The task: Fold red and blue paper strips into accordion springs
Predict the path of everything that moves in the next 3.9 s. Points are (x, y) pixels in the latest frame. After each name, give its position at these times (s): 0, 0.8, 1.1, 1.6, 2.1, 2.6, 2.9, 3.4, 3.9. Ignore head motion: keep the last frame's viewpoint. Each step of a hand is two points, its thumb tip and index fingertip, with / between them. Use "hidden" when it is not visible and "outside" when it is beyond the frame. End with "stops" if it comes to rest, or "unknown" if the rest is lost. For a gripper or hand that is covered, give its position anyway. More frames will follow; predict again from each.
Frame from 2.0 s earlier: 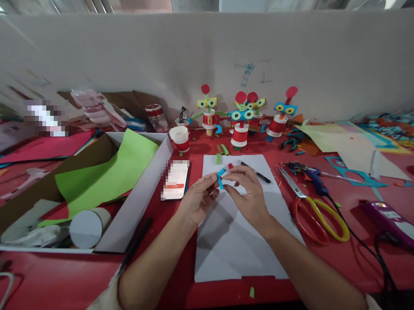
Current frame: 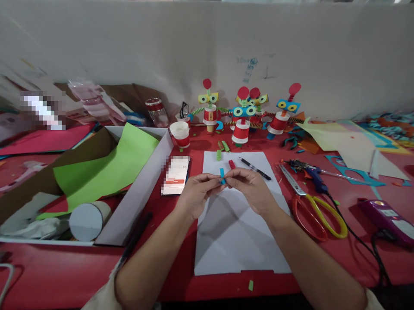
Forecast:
left hand: (224, 178)/(220, 179) (225, 178)/(224, 177) (225, 178)/(224, 177) (225, 180)/(222, 178) (224, 180)/(220, 178) (222, 178)/(220, 176) (224, 180)/(222, 176) (226, 180)/(222, 174) (223, 175)/(221, 166)

